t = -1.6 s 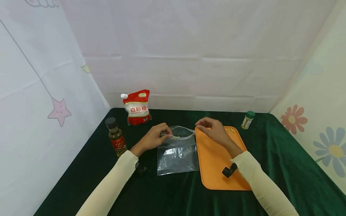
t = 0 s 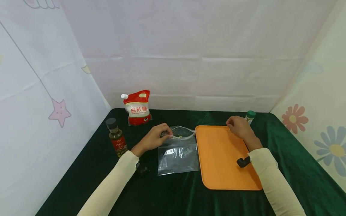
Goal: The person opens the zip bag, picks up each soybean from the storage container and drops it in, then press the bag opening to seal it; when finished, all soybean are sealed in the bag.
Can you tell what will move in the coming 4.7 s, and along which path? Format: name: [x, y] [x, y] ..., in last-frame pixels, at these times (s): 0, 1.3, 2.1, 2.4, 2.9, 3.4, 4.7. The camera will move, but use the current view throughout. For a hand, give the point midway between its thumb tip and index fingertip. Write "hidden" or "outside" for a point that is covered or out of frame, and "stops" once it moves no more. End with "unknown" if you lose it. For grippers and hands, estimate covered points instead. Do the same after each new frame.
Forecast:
small yellow soybean: hidden [221, 122] [210, 121] [203, 123] [189, 136] hidden hidden
right hand: [223, 125] [217, 122] [206, 121] [200, 124] [192, 130] [200, 124] [223, 130]

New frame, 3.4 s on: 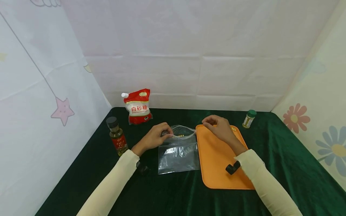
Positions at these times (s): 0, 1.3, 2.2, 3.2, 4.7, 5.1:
small yellow soybean: hidden hidden [218, 121] [203, 122] hidden hidden
right hand: [200, 123] [223, 129] [214, 121] [200, 122] [225, 123] [229, 128]

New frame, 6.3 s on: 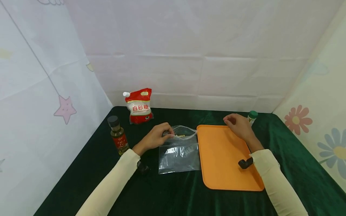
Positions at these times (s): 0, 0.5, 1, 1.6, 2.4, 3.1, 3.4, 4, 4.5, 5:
small yellow soybean: [224, 120] [218, 117] [210, 118] [195, 128] hidden hidden hidden hidden hidden hidden
right hand: [220, 121] [215, 118] [207, 119] [192, 128] [213, 122] [230, 129] [230, 130] [229, 130] [226, 128] [216, 120]

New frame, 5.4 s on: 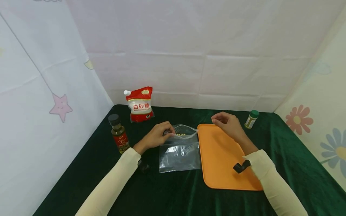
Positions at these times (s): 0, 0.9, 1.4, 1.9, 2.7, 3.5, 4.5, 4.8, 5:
small yellow soybean: [212, 119] [190, 140] [190, 140] [173, 186] hidden hidden hidden hidden hidden
right hand: [209, 120] [193, 128] [190, 145] [167, 187] [178, 144] [188, 127] [227, 126] stops

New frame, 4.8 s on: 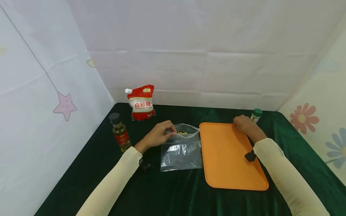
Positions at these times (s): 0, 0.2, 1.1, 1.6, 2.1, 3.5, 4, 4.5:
small yellow soybean: hidden hidden [199, 122] [189, 128] hidden hidden hidden hidden
right hand: [230, 126] [231, 126] [196, 123] [186, 129] [208, 121] [233, 127] stops

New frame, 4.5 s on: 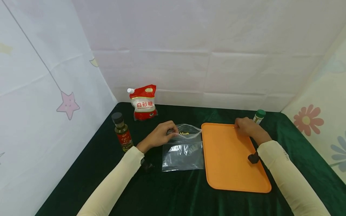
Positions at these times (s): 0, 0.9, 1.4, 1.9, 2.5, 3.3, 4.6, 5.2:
small yellow soybean: hidden [217, 122] [194, 128] hidden hidden hidden hidden hidden
small yellow soybean: hidden hidden hidden hidden hidden [216, 123] [193, 133] hidden
right hand: [232, 128] [212, 122] [191, 128] [199, 124] [222, 129] [211, 123] [211, 124] [234, 129]

